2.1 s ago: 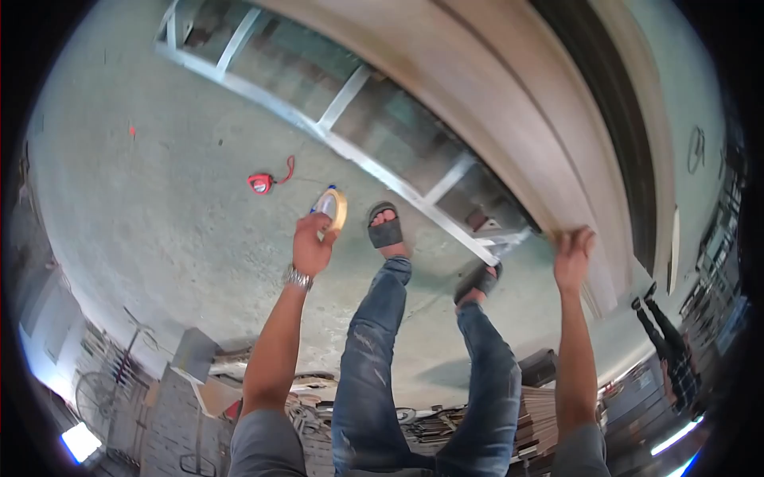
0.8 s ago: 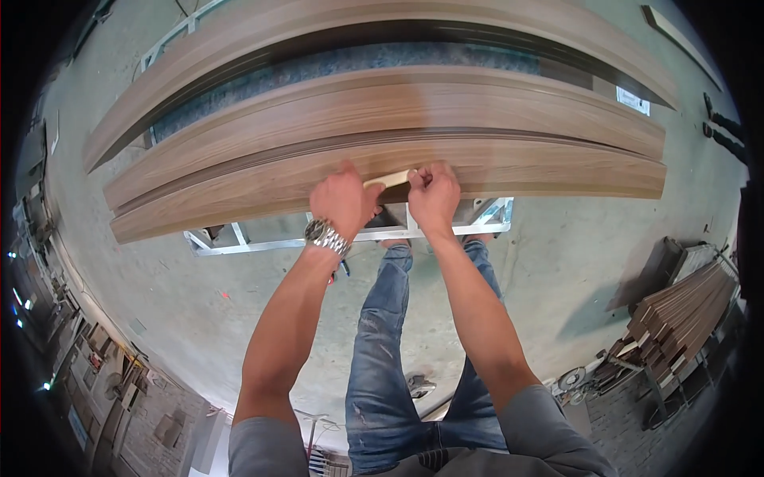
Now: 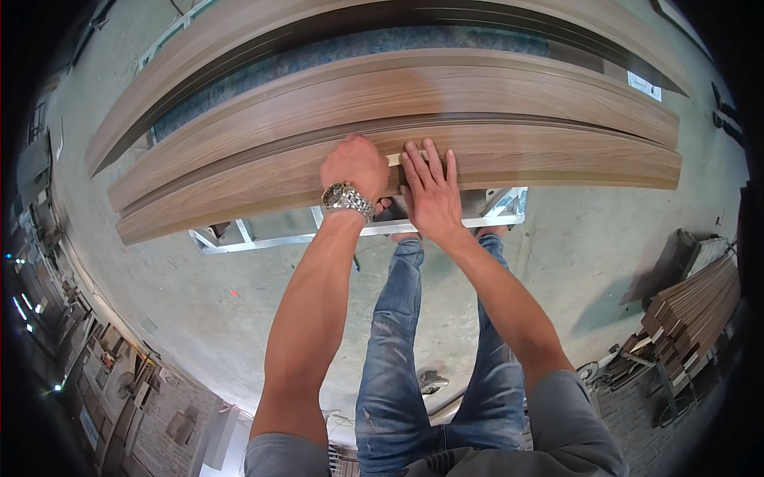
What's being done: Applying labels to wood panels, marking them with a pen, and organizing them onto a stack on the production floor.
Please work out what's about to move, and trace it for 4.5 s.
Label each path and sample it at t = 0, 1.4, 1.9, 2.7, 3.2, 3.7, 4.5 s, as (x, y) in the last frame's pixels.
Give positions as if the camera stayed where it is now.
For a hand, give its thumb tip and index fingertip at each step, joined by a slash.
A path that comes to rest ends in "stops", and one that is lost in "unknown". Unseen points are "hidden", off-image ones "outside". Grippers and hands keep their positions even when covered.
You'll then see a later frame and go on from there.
roll of masking tape: hidden (309, 192) (346, 105) (315, 120) (319, 118) hidden hidden
left hand: (386, 161)/(362, 158) (318, 196)/(302, 182) (366, 121)/(359, 89) (365, 82)/(350, 78) (376, 85)/(355, 81) (364, 82)/(345, 80) (368, 86)/(354, 80)
right hand: (407, 190)/(407, 155) (451, 180)/(460, 147) (378, 103)/(382, 97) (395, 88)/(403, 86) (406, 83)/(416, 82) (373, 118)/(375, 84) (433, 95)/(435, 67)

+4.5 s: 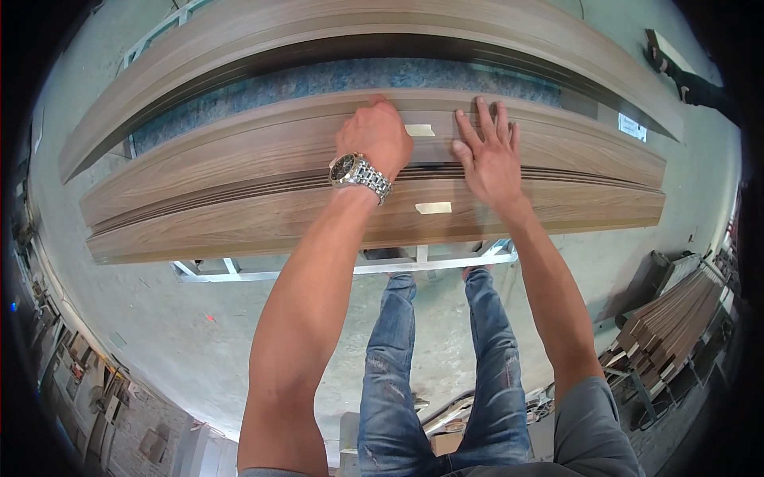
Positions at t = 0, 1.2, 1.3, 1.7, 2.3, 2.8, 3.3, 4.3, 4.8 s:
blue marker pen: (341, 290) (341, 290) (341, 290) (341, 290) (338, 288) (415, 274) (427, 157) (433, 163) (420, 163)
left hand: (394, 126)/(376, 115) (264, 226)/(246, 219) (265, 225)/(247, 220) (291, 301)/(284, 298) (337, 294)/(332, 291) (380, 287)/(372, 262) (346, 168)/(334, 139) unknown
right hand: (460, 143)/(463, 112) (419, 157)/(411, 123) (403, 157)/(395, 122) (421, 149)/(404, 120) (512, 190)/(517, 170) (396, 283)/(401, 271) (417, 157)/(420, 137) (410, 152)/(420, 142) (401, 154)/(408, 145)

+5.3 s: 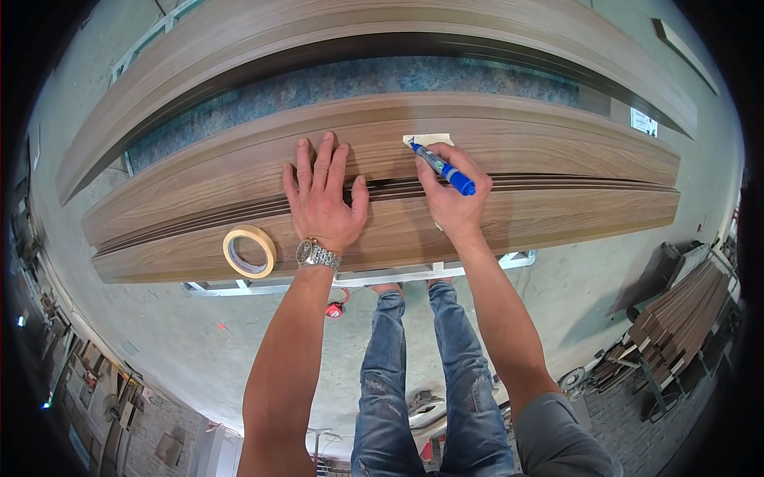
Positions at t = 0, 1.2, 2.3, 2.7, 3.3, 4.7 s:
blue marker pen: (444, 169) (456, 170) (467, 171) (468, 171) (474, 171) (497, 191)
right hand: (427, 160)/(434, 151) (441, 158)/(449, 148) (450, 156)/(459, 150) (452, 156)/(463, 150) (456, 154)/(466, 150) (474, 178)/(485, 171)

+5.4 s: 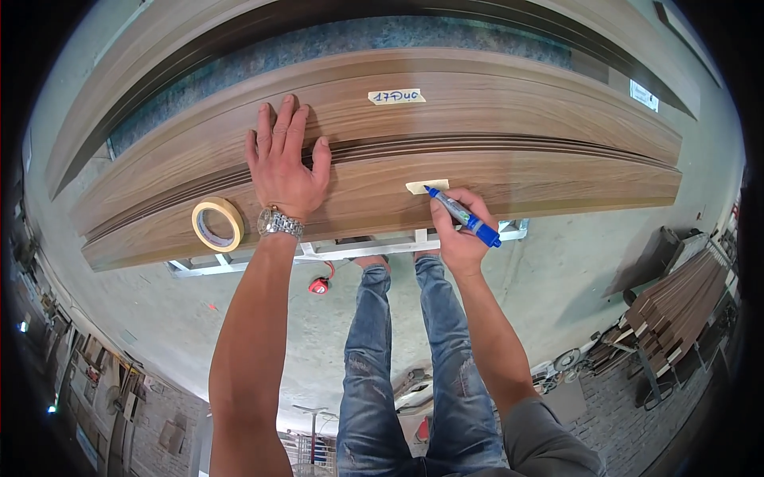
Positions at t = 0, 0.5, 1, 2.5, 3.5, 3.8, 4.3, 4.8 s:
roll of masking tape: (217, 224) (217, 224) (217, 224) (217, 224) (344, 292) (357, 279) stops
blue marker pen: (463, 217) (461, 218) (465, 214) (362, 274) (338, 286) stops
brown wood panel bundle: (380, 197) (380, 197) (380, 197) (380, 197) (380, 197) (380, 197) (510, 189) (521, 211)
right hand: (437, 202)/(446, 197) (434, 204)/(444, 197) (440, 199)/(450, 194) (414, 324)/(416, 299) (504, 329)/(506, 317) (540, 322)/(542, 309) (665, 174)/(672, 168) (660, 196)/(655, 198)

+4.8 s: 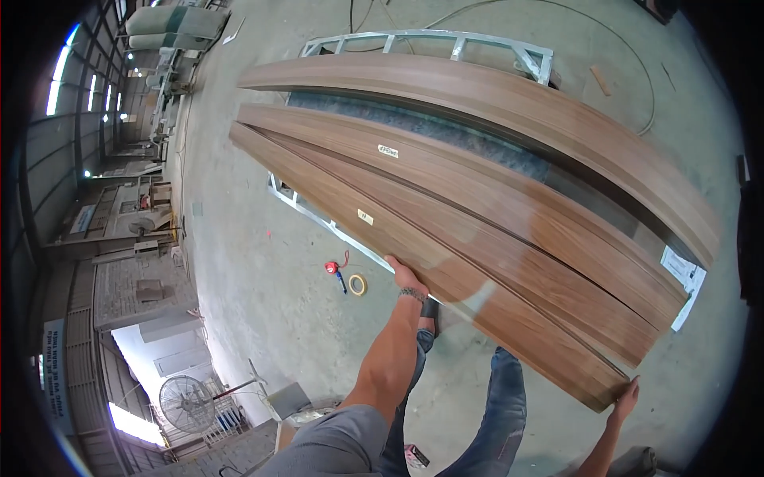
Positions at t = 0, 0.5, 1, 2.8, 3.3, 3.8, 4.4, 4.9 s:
brown wood panel bundle: (412, 248) (377, 394) outside outside outside outside outside outside
left hand: (378, 257)/(397, 256) (313, 286)/(354, 279) (424, 345)/(499, 375) outside outside outside outside outside

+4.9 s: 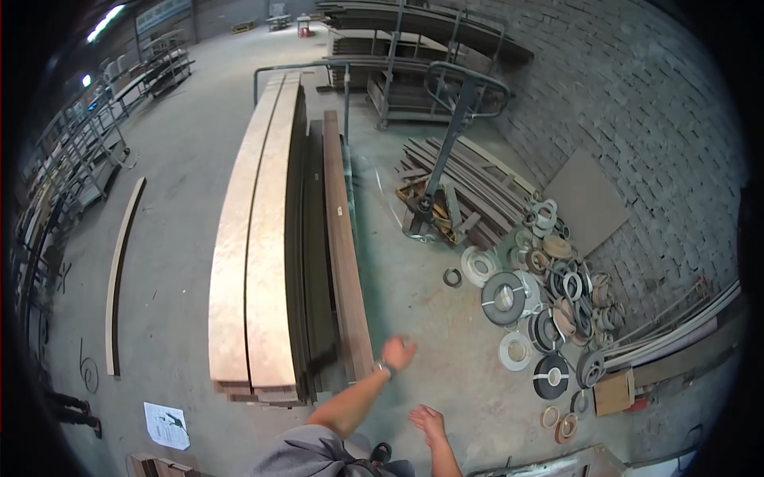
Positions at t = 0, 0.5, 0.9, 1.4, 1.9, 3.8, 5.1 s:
left hand: (415, 343)/(405, 336) (302, 471)/(303, 476) outside outside outside outside unknown
right hand: (419, 406)/(416, 406) (433, 458)/(431, 458) (388, 451)/(389, 449) outside outside (139, 459)/(147, 455) outside

